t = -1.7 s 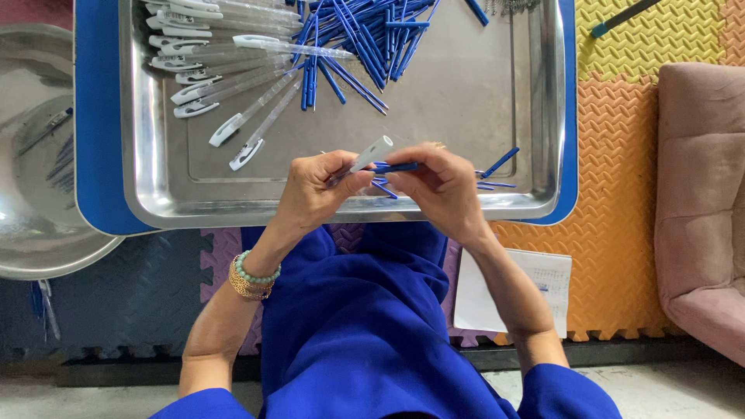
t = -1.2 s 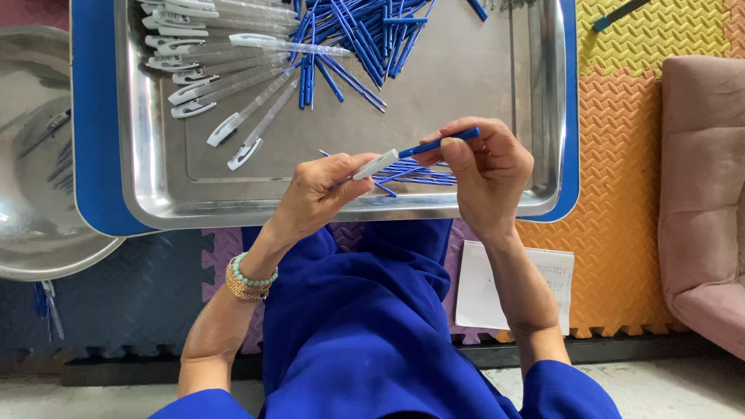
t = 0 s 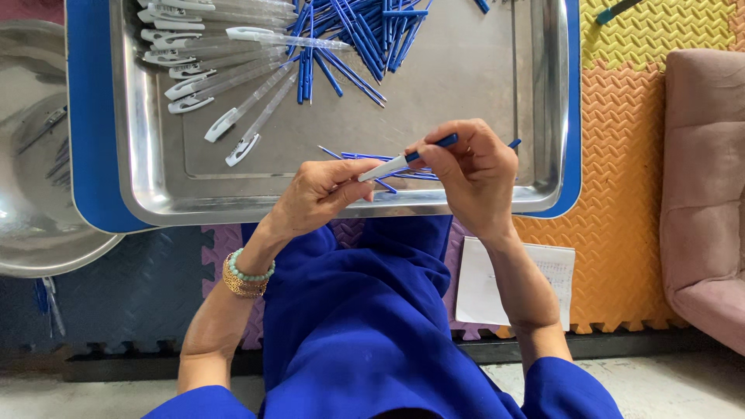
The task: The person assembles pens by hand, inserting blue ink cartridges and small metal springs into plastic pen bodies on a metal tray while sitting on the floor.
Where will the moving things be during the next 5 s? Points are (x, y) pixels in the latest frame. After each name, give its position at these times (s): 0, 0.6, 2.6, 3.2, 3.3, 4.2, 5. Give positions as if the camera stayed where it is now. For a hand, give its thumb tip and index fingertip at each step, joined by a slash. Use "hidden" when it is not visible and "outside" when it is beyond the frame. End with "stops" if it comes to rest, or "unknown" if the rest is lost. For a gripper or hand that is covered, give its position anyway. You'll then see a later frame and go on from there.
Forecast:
thin blue ink cartridge: hidden hidden hidden (462, 95) (462, 95) (507, 129) (458, 163)
left hand: (369, 189)/(384, 163) (368, 188)/(385, 167) (24, 126)/(20, 165) (426, 107)/(427, 88) (425, 108)/(424, 94) (390, 143)/(391, 139) (388, 157)/(391, 157)
right hand: (423, 147)/(428, 140) (415, 150)/(422, 142) (435, 67)/(440, 47) (509, 25)/(501, 12) (497, 60)/(492, 48) (533, 120)/(504, 122) (445, 159)/(440, 156)

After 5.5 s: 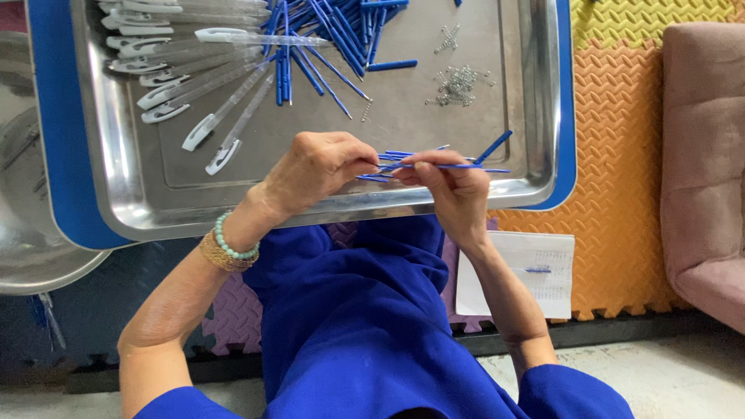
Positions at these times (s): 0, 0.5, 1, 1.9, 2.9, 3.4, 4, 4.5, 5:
clear pen body with white clip: (240, 126) (259, 123) (282, 120) (312, 132) (335, 155) (312, 132) (328, 151) (332, 164) (332, 165)
blue pen plunger: (392, 65) (392, 65) (392, 65) (392, 65) (396, 67) (380, 112) (411, 129) (406, 134) (395, 137)
thin blue ink cartridge: (436, 165) (427, 167) (409, 184) (410, 195) hidden hidden hidden hidden hidden
small metal spring: (390, 168) (383, 169) (365, 172) (363, 173) hidden hidden hidden hidden hidden
left hand: (375, 165)/(379, 163) (279, 124)/(277, 103) (286, 113)/(294, 100) (309, 121)/(320, 107) (351, 163)/(349, 136) (334, 144)/(329, 121) (344, 158)/(347, 151) (350, 170)/(355, 145) (350, 171)/(353, 147)
right hand: (418, 164)/(411, 160) (419, 162)/(406, 157) (388, 179)/(379, 174) (391, 184)/(376, 182) (402, 71)/(400, 53) (394, 118)/(394, 109) (427, 125)/(419, 118) (419, 127)/(413, 123) (403, 134)/(396, 119)

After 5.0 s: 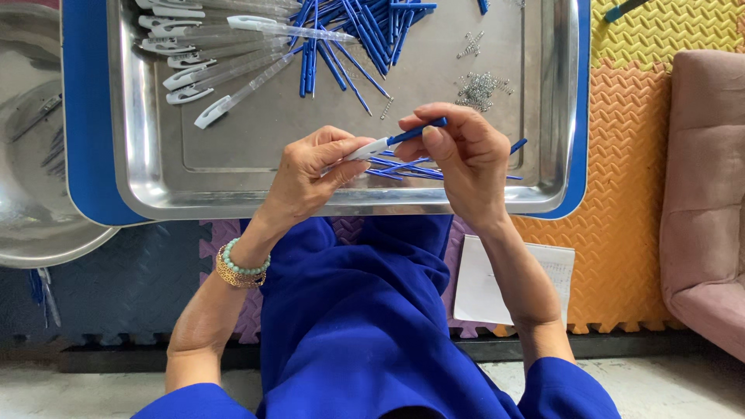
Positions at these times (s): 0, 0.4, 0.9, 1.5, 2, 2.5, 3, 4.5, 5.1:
clear pen body with white clip: (353, 155) (355, 159) (356, 160) (355, 158) (360, 156) (358, 159) (360, 162) (357, 167) (356, 170)
blue pen plunger: (417, 132) (415, 136) (414, 140) (402, 140) (400, 141) (423, 138) (424, 140) (434, 145) (415, 146)
left hand: (368, 163)/(373, 139) (368, 168)/(373, 143) (368, 170)/(374, 148) (368, 166)/(372, 146) (372, 165)/(376, 144) (369, 169)/(375, 148) (370, 173)/(376, 151) (368, 179)/(374, 157) (364, 182)/(369, 160)
right hand: (427, 128)/(420, 113) (416, 131)/(419, 125) (405, 136)/(413, 134) (414, 143)/(406, 122) (404, 145)/(394, 130) (453, 123)/(441, 116) (434, 128)/(436, 123) (476, 134)/(471, 138) (452, 129)/(452, 135)

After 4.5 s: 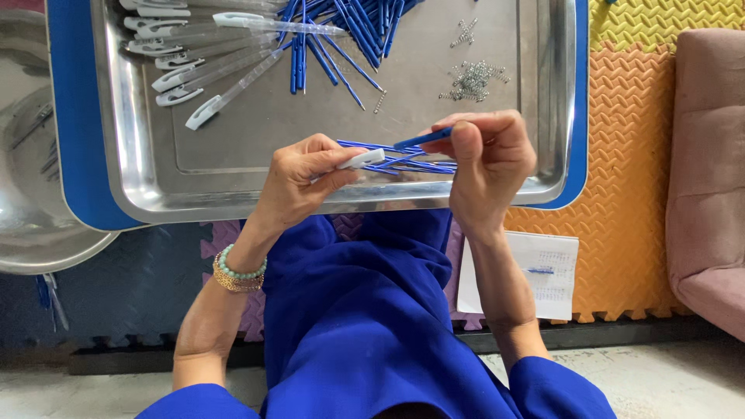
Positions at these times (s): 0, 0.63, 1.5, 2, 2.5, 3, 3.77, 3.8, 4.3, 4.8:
blue pen plunger: (425, 137) (406, 138) (402, 143) (402, 145) (398, 151) (402, 146) (424, 136) (420, 138) (404, 140) (401, 146)
right hand: (467, 124)/(463, 129) (443, 119)/(444, 126) (421, 134)/(421, 130) (421, 136)/(410, 127) (418, 142)/(405, 136) (407, 143)/(409, 126) (442, 130)/(446, 121) (445, 129)/(450, 120) (417, 132)/(427, 124) (407, 136)/(417, 126)

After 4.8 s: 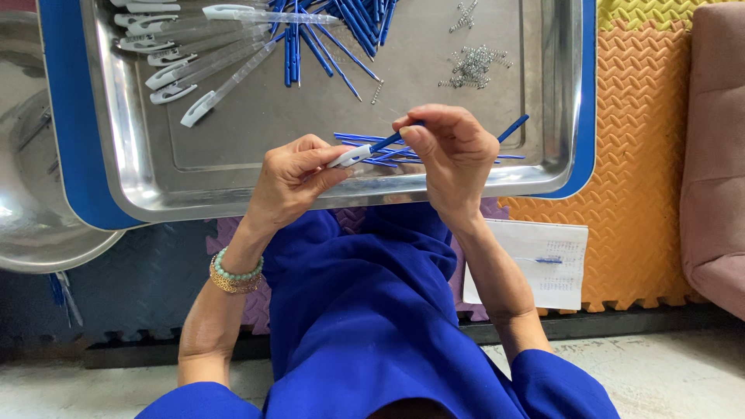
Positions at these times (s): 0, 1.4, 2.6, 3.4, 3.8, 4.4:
clear pen body with white clip: (340, 161) (344, 164) (345, 165) (81, 114) hidden hidden
blue pen plunger: (396, 136) (395, 144) (381, 153) hidden hidden hidden
thin blue ink cartridge: (350, 55) (350, 55) (350, 55) (350, 55) (350, 55) (410, 48)
left hand: (348, 173)/(352, 151) (353, 170)/(360, 150) (355, 173)/(361, 151) (92, 121)/(84, 109) (80, 171)/(77, 195) (346, 100)/(354, 89)
right hand: (402, 126)/(412, 115) (397, 138)/(419, 139) (383, 155)/(386, 147) (481, 96)/(479, 88) (389, 72)/(391, 70) (419, 86)/(422, 89)

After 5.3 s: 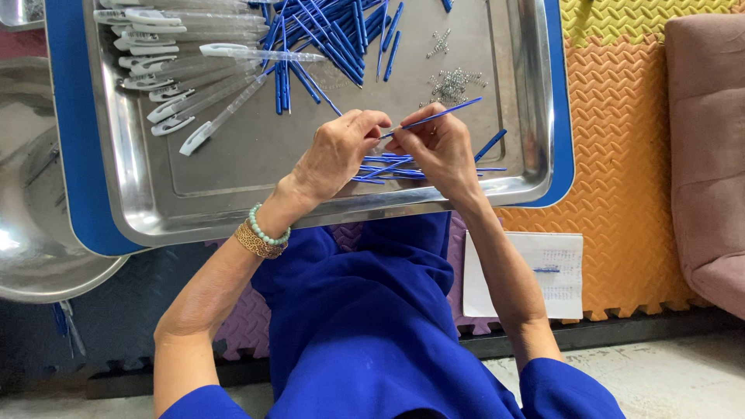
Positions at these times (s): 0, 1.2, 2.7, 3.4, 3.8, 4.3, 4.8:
thin blue ink cartridge: (432, 118) (442, 147) hidden hidden hidden hidden hidden
clear pen body with white clip: (261, 54) (308, 80) (312, 117) (328, 140) (332, 146) (333, 153) (338, 152)
blue pen plunger: (391, 56) (391, 56) (396, 52) (376, 126) (395, 116) (386, 131) (370, 137)
left hand: (377, 138)/(390, 123) (305, 58)/(295, 3) (321, 133)/(320, 90) (348, 148)/(350, 140) (348, 153)/(354, 130) (353, 162)/(358, 138) (356, 161)/(359, 138)
right hand: (397, 134)/(401, 125) (414, 139)/(411, 129) (425, 64)/(415, 67) (377, 119)/(370, 116) (397, 108)/(393, 105) (379, 133)/(374, 130) (372, 150)/(367, 113)

